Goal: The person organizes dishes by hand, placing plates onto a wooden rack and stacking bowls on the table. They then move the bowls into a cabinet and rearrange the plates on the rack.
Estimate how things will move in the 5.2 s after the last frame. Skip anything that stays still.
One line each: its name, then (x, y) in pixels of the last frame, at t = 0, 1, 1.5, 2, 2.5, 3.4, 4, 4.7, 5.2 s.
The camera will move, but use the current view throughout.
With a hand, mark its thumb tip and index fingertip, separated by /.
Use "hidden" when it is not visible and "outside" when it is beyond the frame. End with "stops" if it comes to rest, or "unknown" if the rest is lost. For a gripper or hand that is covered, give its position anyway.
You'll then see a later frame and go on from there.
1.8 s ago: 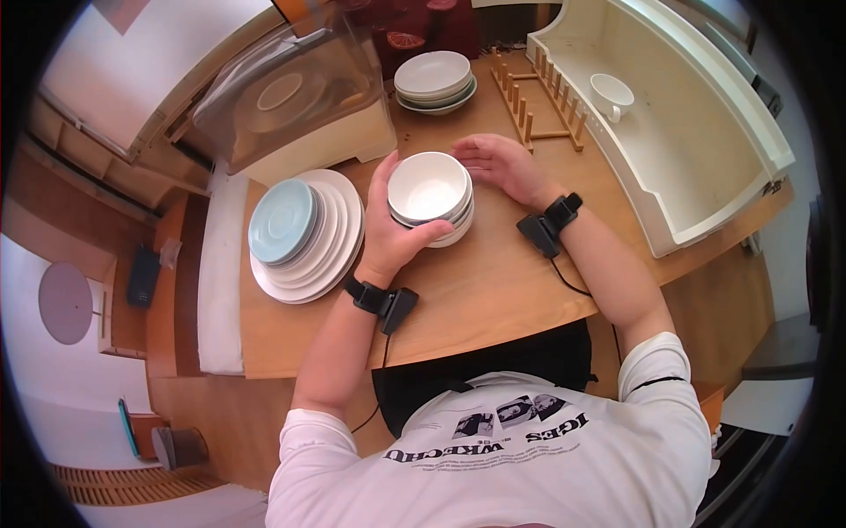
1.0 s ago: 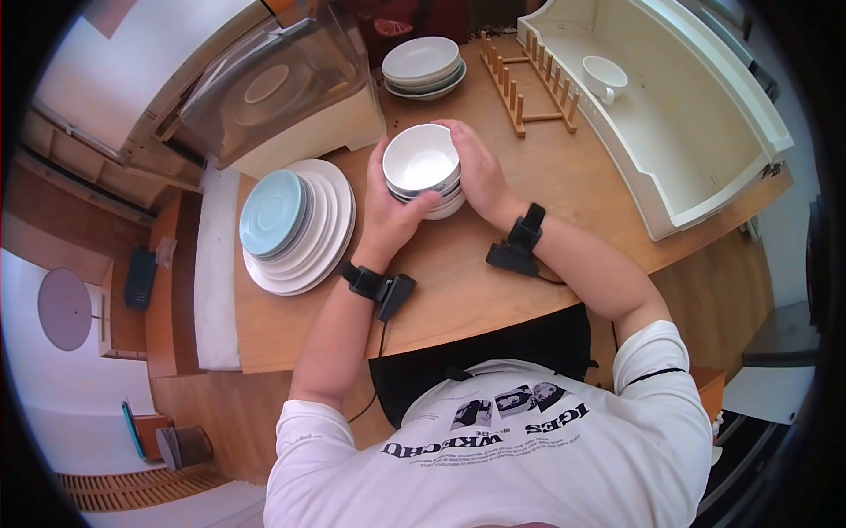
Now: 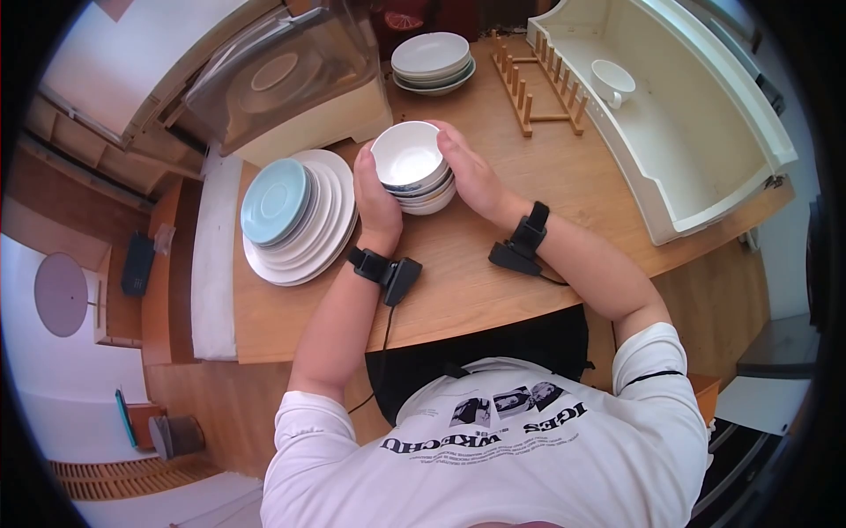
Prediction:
stack of white bowls: (412, 166) (486, 169) (486, 169) (486, 169) (486, 169) (486, 169) (486, 169) (427, 138) (397, 136)
light blue saucer: (274, 201) (279, 195) (277, 194) (284, 191) (405, 134) (419, 141) (441, 124) (482, 88) (547, 45)
left hand: (359, 152)/(388, 139) (282, 229)/(264, 219) (284, 232)/(280, 219) (282, 219)/(279, 211) (382, 170)/(382, 160) (416, 185)/(426, 174) (439, 180)/(440, 153) (447, 180)/(374, 111) (430, 170)/(367, 137)
right hand: (443, 131)/(420, 126) (482, 115)/(459, 138) (481, 114)/(458, 139) (481, 114)/(461, 139) (482, 113)/(460, 140) (475, 106)/(480, 132) (479, 112)/(485, 126) (508, 98)/(509, 112) (573, 48)/(588, 65)

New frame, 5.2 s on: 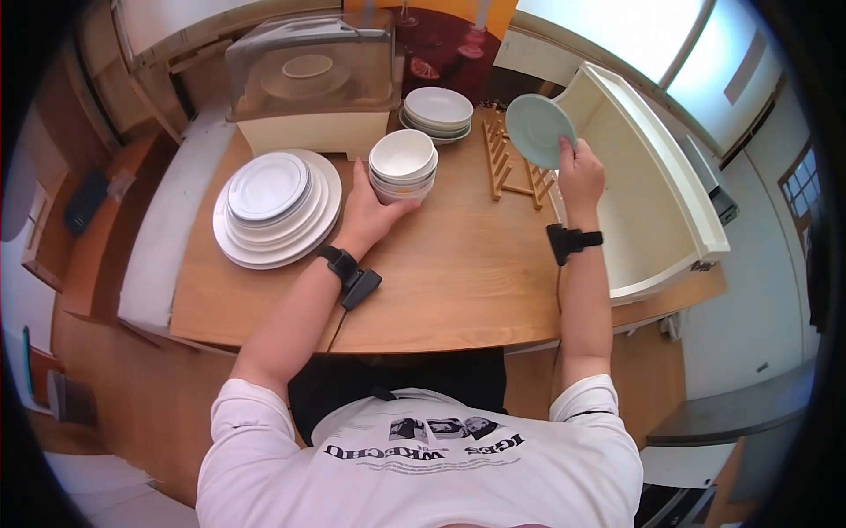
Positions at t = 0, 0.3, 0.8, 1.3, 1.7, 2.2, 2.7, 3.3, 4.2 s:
stack of white bowls: (402, 165) (397, 163) (395, 162) (394, 155) (408, 147) (408, 147) (410, 146) (437, 151) (491, 144)
light blue saucer: (541, 131) (538, 154) (523, 174) (480, 200) (422, 223) (405, 214) (395, 205) (402, 213) (388, 207)
wooden plate rack: (516, 165) (516, 165) (516, 165) (494, 193) (462, 220) (444, 224) stops
left hand: (414, 203)/(367, 157) (411, 198)/(376, 156) (410, 198)/(377, 162) (391, 188)/(370, 174) (368, 162)/(389, 171) (383, 175)/(392, 182) (372, 171)/(380, 164) (384, 177)/(400, 167) (369, 167)/(372, 160)
right hand: (562, 139)/(567, 155) (556, 142)/(571, 148) (540, 160)/(552, 163) (500, 193)/(506, 204) (434, 220)/(449, 243) (473, 161)/(478, 173) (429, 128)/(437, 140) (463, 151)/(460, 153) (518, 135)/(517, 154)

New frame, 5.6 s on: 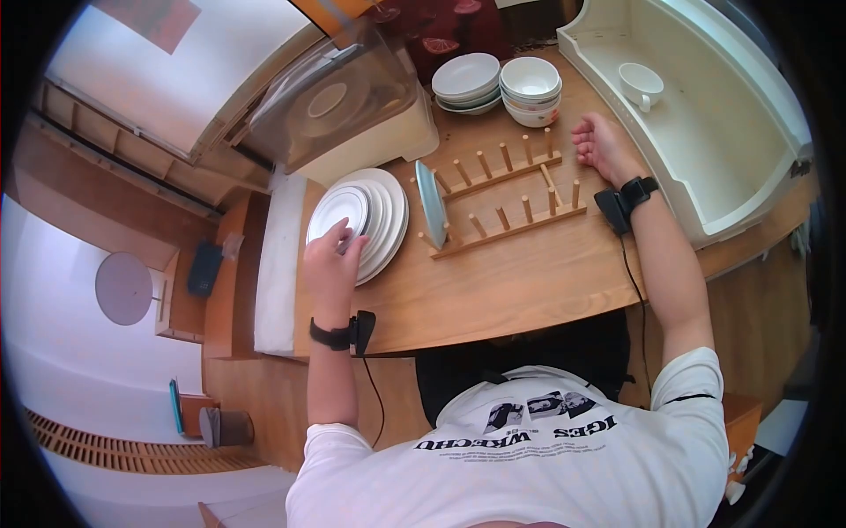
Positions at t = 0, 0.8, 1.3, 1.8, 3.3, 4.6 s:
small white plate with thin blue rim: (338, 215) (334, 209) (367, 160) (443, 159) (454, 199) (454, 199)
left hand: (359, 237)/(346, 220) (333, 217)/(329, 218) (320, 137)/(330, 148) (451, 163)/(442, 172) (462, 235)/(465, 171) (351, 251)/(348, 243)

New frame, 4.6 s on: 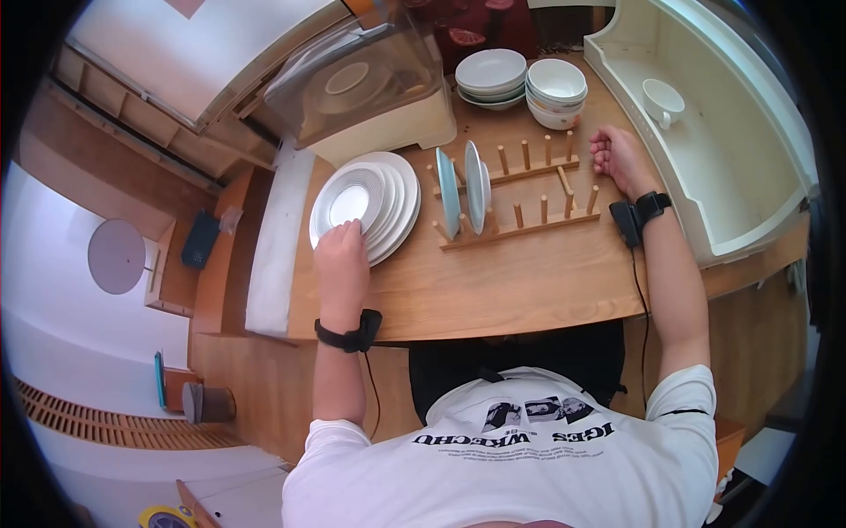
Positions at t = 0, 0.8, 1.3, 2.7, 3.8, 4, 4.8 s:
plate with grey patterned rim: (349, 203) (457, 127) (513, 151) (500, 171) stops
plain white plate: hidden (373, 203) (373, 203) (359, 201) (468, 108) (499, 144) (524, 155)
left hand: (360, 234)/(357, 225) (415, 109)/(423, 120) (519, 169)/(517, 178) (373, 230)/(373, 229) (443, 174)/(445, 157) (505, 204)/(519, 191) (449, 197)/(426, 154)
right hand: (601, 128)/(595, 138) (600, 129)/(595, 139) (597, 128)/(593, 140) (598, 129)/(594, 140) (544, 71)/(529, 127) (553, 90)/(539, 123) (542, 130)/(553, 138)

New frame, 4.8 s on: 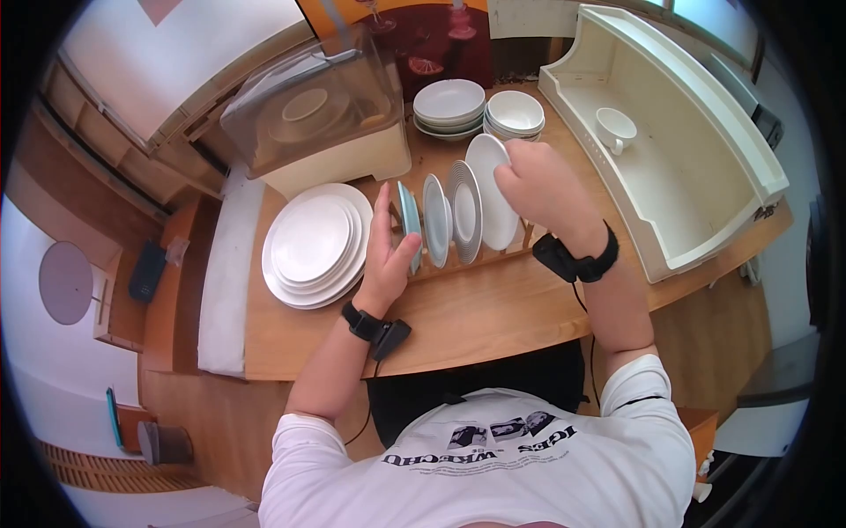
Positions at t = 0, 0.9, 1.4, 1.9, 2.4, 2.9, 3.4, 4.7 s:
plain white plate: (309, 238) (309, 238) (309, 238) (318, 239) (386, 161) (539, 111) (510, 177) (503, 190)
left hand: (414, 233)/(388, 188) (387, 208)/(380, 185) (360, 230)/(344, 214) (346, 263)/(334, 250) (392, 217)/(387, 199) (453, 214)/(427, 160) (417, 238)/(391, 197) (362, 241)/(341, 224)
right hand: (508, 165)/(517, 172) (489, 141)/(504, 172) (525, 154)/(522, 170) (523, 153)/(520, 170) (545, 130)/(534, 147) (578, 119)/(568, 133) (528, 168)/(533, 174) (541, 150)/(540, 164)

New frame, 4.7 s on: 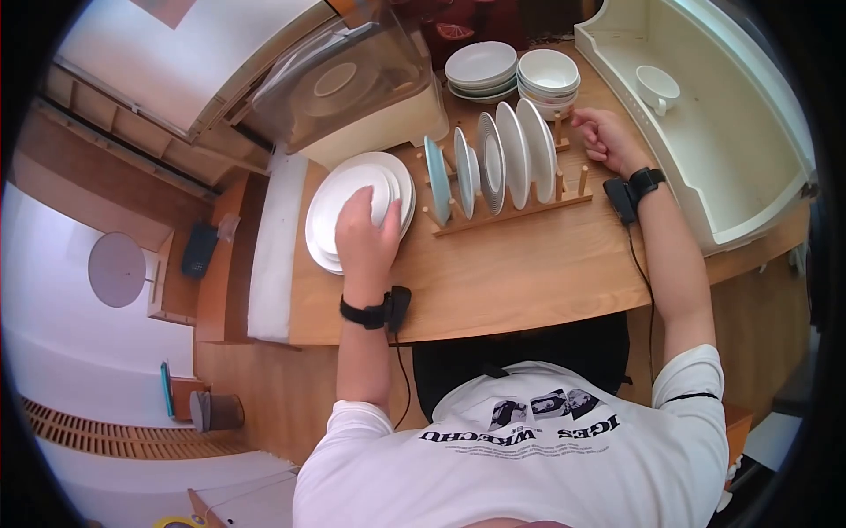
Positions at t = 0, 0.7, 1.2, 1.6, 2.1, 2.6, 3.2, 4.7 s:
plain white plate: (346, 207) (342, 198) (350, 147) (543, 114) (607, 78) (563, 130) (562, 138) (563, 139)
left hand: (394, 206)/(373, 190) (354, 216)/(350, 225) (329, 168)/(333, 171) (534, 186)/(522, 167) (438, 153)/(417, 129) (442, 172)/(424, 139) (413, 163)/(421, 141) (425, 180)/(415, 149)
right hand: (578, 109)/(578, 124) (579, 113)/(576, 124) (592, 82)/(588, 100) (579, 82)/(553, 137) (636, 96)/(635, 108) (576, 122)/(587, 137) (581, 81)/(571, 110) (563, 108)/(560, 131)

